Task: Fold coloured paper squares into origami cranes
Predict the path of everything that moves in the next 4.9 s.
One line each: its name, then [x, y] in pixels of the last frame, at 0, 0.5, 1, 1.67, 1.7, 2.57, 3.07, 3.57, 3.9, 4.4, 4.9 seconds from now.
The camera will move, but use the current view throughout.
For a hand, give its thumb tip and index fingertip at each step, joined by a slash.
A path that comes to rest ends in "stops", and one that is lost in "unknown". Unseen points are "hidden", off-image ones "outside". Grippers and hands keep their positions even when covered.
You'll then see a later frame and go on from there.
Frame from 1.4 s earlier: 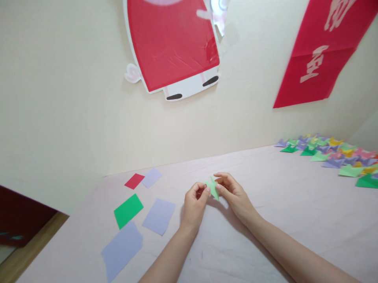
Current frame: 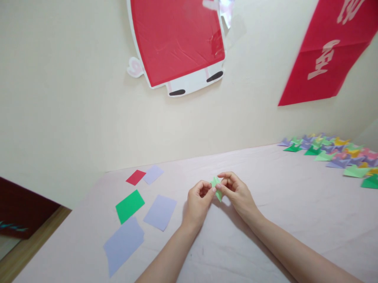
light green paper crane: [217, 187] [213, 181] [214, 183] [213, 191] [212, 191] [215, 191] [216, 185] [215, 187] [215, 187] [298, 151] [299, 152]
left hand: [216, 187]/[212, 192] [214, 186]/[211, 187] [214, 188]/[206, 187] [219, 193]/[217, 195] [219, 193]/[216, 198] [219, 195]/[213, 202] [217, 191]/[213, 198] [218, 193]/[218, 197] [215, 190]/[217, 194] stops
right hand: [216, 184]/[218, 178] [215, 183]/[218, 187] [215, 185]/[221, 182] [214, 188]/[217, 192] [214, 188]/[217, 192] [218, 182]/[218, 190] [220, 180]/[222, 186] [217, 182]/[218, 191] [219, 187]/[218, 191] [303, 154]/[305, 159] [303, 153]/[303, 157]

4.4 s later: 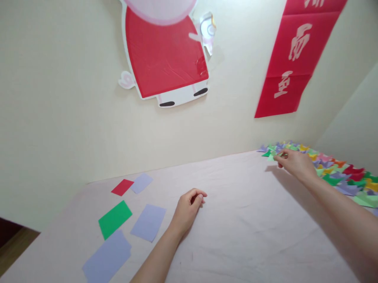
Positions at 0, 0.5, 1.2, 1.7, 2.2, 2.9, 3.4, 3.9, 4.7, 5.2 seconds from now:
lavender paper square: [108, 256] [108, 256] [108, 256] [108, 256] [108, 256] [108, 259] [107, 247] [158, 231] [206, 212] [207, 213]
left hand: [204, 195]/[207, 197] [203, 195]/[207, 198] [204, 201]/[210, 203] [127, 210]/[124, 200] [112, 214]/[108, 210] [107, 254]/[102, 245] [98, 234]/[94, 242] [145, 219]/[147, 219] [150, 219]/[142, 208] [147, 197]/[138, 185]
right hand: [276, 159]/[278, 164] [277, 158]/[277, 162] [257, 166]/[259, 159] [223, 205]/[220, 196] [225, 202]/[221, 195] [225, 200]/[222, 194] [227, 199]/[222, 194] [215, 214]/[211, 203] [213, 208]/[214, 215] [213, 209]/[213, 212]

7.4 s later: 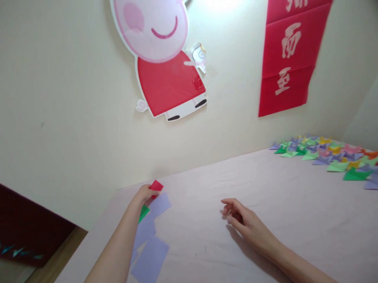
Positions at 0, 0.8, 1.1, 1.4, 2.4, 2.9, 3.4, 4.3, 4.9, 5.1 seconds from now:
right hand: [229, 215]/[221, 204] [236, 219]/[238, 228] [230, 212]/[230, 215] [230, 211]/[228, 215] [230, 210]/[229, 216] [229, 218]/[227, 215] [239, 210]/[233, 206] [230, 214]/[231, 223] [229, 221]/[232, 229] [229, 212]/[230, 218]

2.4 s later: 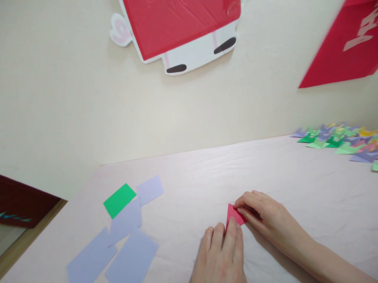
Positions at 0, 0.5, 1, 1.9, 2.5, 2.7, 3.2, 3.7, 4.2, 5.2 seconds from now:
red paper square: [235, 216] [238, 216] [238, 217] [244, 226] [233, 216] stops
left hand: [235, 247]/[238, 227] [235, 247]/[238, 225] [233, 252]/[229, 233] [256, 269]/[235, 216] unknown
right hand: [240, 207]/[238, 214] [239, 218]/[237, 213] [254, 209]/[245, 203] [243, 215]/[244, 227] [242, 224]/[244, 234] [240, 210]/[241, 218] [238, 209]/[236, 217] [237, 209]/[236, 215] [237, 209]/[236, 214] [255, 210]/[245, 204]

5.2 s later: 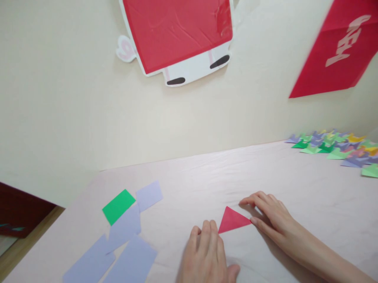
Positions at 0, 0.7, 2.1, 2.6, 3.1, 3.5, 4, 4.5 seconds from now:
red paper square: [233, 220] [236, 226] [230, 217] [230, 218] [233, 215] [232, 216] [233, 219] [239, 228]
left hand: [233, 261]/[220, 230] [240, 266]/[234, 227] [233, 250]/[235, 227] [248, 265]/[235, 228] [260, 277]/[236, 228] outside/[233, 229] [251, 271]/[225, 232] [239, 252]/[226, 231]
right hand: [253, 215]/[242, 209] [240, 225]/[237, 233] [232, 209]/[232, 216] [232, 209]/[230, 216] [231, 212]/[230, 216] [235, 217]/[229, 213] [245, 206]/[233, 205] [241, 236]/[241, 234]

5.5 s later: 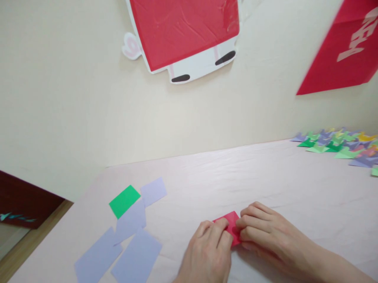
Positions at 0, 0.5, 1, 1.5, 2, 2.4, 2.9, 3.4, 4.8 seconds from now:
red paper square: [231, 227] [228, 223] [230, 223] [230, 223] [230, 223] [231, 223] [234, 222] [232, 224] [224, 197]
left hand: [227, 242]/[233, 242] [252, 269]/[238, 232] [257, 279]/[236, 232] [255, 278]/[236, 232] [255, 274]/[237, 234] [251, 273]/[237, 234] [250, 273]/[237, 234] [237, 267]/[226, 238] [221, 198]/[216, 199]
right hand: [240, 238]/[245, 248] [234, 214]/[236, 224] [234, 214]/[233, 221] [233, 213]/[233, 221] [234, 213]/[233, 219] [235, 212]/[233, 220] [235, 224]/[228, 220] [248, 222]/[230, 210] [235, 195]/[232, 182]

